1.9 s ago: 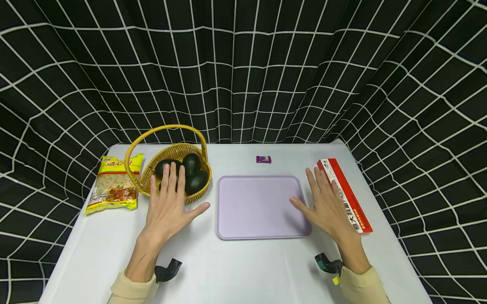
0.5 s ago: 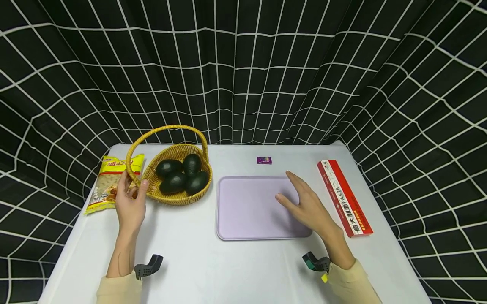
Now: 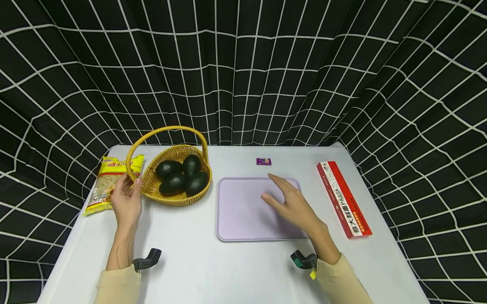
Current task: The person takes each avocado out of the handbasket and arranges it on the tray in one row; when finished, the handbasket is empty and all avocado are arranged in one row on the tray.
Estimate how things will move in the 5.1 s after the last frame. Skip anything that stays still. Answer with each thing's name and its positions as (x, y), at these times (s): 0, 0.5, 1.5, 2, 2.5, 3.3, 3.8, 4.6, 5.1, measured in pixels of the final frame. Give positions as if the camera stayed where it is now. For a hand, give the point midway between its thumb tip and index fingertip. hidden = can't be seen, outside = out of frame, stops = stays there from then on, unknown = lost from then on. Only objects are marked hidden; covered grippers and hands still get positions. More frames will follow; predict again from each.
right hand: (270, 184) (247, 184) (215, 178) (207, 177) (201, 175) (194, 181) (193, 184) (194, 186) (192, 183)

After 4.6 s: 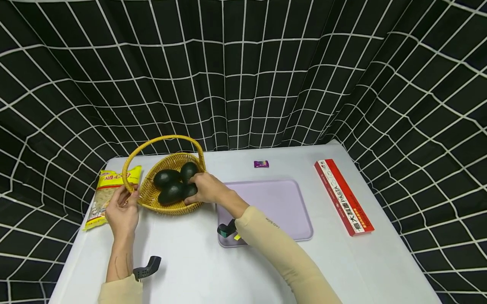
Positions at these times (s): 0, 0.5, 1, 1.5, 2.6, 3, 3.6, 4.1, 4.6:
dark green avocado: (191, 192) (191, 189) (196, 185) (210, 187) (230, 204) (230, 207) stops
right hand: (191, 193) (189, 189) (194, 186) (212, 186) (230, 203) (229, 206) (227, 206) stops

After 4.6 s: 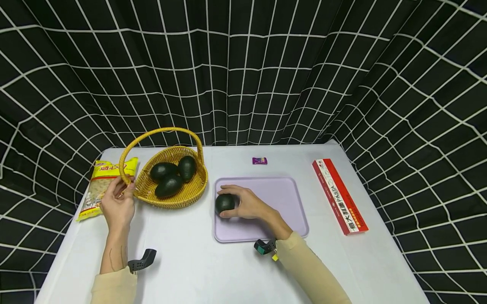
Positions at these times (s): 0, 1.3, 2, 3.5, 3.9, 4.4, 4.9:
right hand: (224, 205) (223, 206) (223, 209) (217, 191) (196, 175) (189, 170) (188, 169)

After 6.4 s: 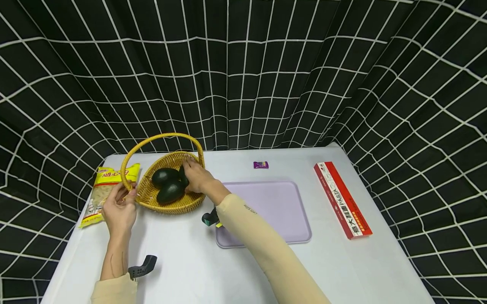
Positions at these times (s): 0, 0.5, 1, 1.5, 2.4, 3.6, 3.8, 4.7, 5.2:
dark green avocado: (186, 175) (186, 176) (187, 177) (190, 178) (199, 179) (233, 185) (239, 188) (251, 200) (252, 202)
right hand: (188, 175) (188, 176) (189, 178) (192, 178) (202, 180) (237, 186) (243, 189) (256, 200) (256, 204)

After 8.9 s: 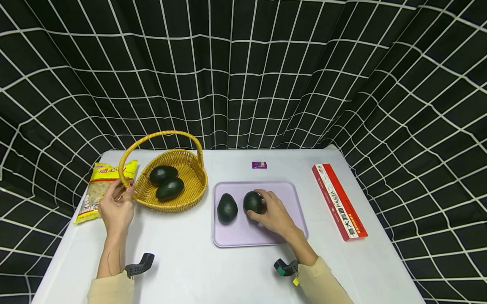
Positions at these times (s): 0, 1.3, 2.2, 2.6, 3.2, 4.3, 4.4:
right hand: (255, 202) (255, 199) (254, 201) (255, 200) (254, 200) (203, 180) (198, 180)

